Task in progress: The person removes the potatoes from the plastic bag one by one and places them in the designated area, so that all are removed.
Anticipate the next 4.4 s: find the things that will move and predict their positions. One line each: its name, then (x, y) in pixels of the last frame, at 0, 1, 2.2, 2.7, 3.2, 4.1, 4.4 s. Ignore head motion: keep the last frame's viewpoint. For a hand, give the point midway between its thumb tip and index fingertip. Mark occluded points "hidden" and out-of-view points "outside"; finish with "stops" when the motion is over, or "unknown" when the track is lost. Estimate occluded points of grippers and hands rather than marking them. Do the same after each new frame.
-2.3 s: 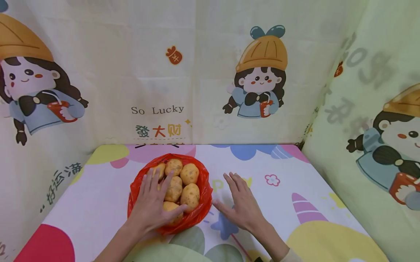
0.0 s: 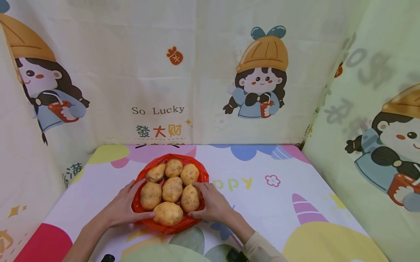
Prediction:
speckled yellow potato: (190, 198) (205, 184) (221, 170) (221, 171) (222, 173) stops
right hand: (190, 201) (205, 186) (223, 174) (222, 174) (223, 174) (221, 170) (215, 171)

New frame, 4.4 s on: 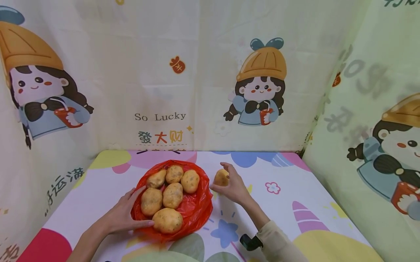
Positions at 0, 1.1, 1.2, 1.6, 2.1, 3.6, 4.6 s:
round yellow potato: (190, 181) (190, 181) (189, 181) (190, 180) (190, 181) (196, 178) (215, 176)
left hand: (147, 207) (145, 203) (144, 203) (144, 202) (145, 200) (142, 198) (141, 198)
right hand: (215, 176) (190, 184) (190, 184) (188, 183) (188, 183) (196, 181) (215, 180)

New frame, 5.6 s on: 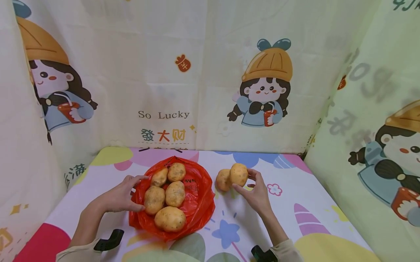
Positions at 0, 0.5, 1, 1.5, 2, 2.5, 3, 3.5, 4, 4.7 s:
right hand: (241, 179) (246, 179) (249, 181) (247, 183) (247, 183) (248, 181) (240, 180) (226, 178) (210, 181) (192, 183)

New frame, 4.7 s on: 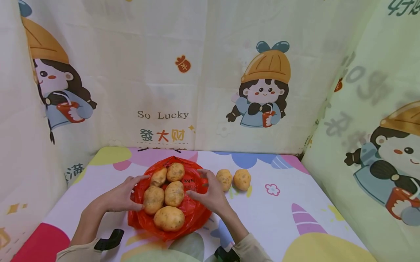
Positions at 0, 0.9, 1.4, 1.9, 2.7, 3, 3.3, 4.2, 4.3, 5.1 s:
blemished yellow potato: (174, 194) (174, 194) (174, 194) (174, 194) (173, 194) (175, 193) (177, 191) (192, 186) (196, 185) (214, 184)
right hand: (191, 183) (178, 192) (177, 194) (175, 194) (174, 194) (175, 193) (177, 191) (193, 188) (196, 187) (215, 186)

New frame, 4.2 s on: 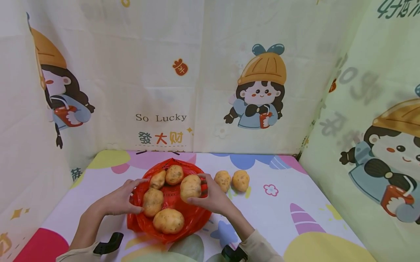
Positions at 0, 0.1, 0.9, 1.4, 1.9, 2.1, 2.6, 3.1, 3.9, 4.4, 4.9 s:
blemished yellow potato: (191, 188) (194, 187) (213, 186) (225, 186) (237, 187) (242, 186) (255, 183) (260, 184) stops
right hand: (191, 189) (194, 188) (214, 187) (227, 188) (239, 188) (245, 187) (259, 185) (264, 185) stops

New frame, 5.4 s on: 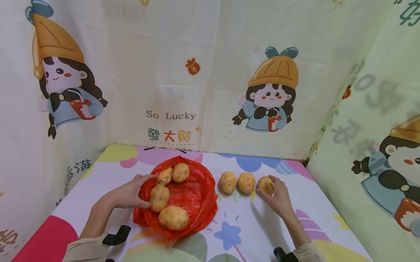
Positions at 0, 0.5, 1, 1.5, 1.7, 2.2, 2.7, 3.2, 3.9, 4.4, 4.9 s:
right hand: (265, 186) (251, 189) (237, 192) (220, 195) (212, 197) (193, 206) (181, 211) (175, 215) (169, 218) stops

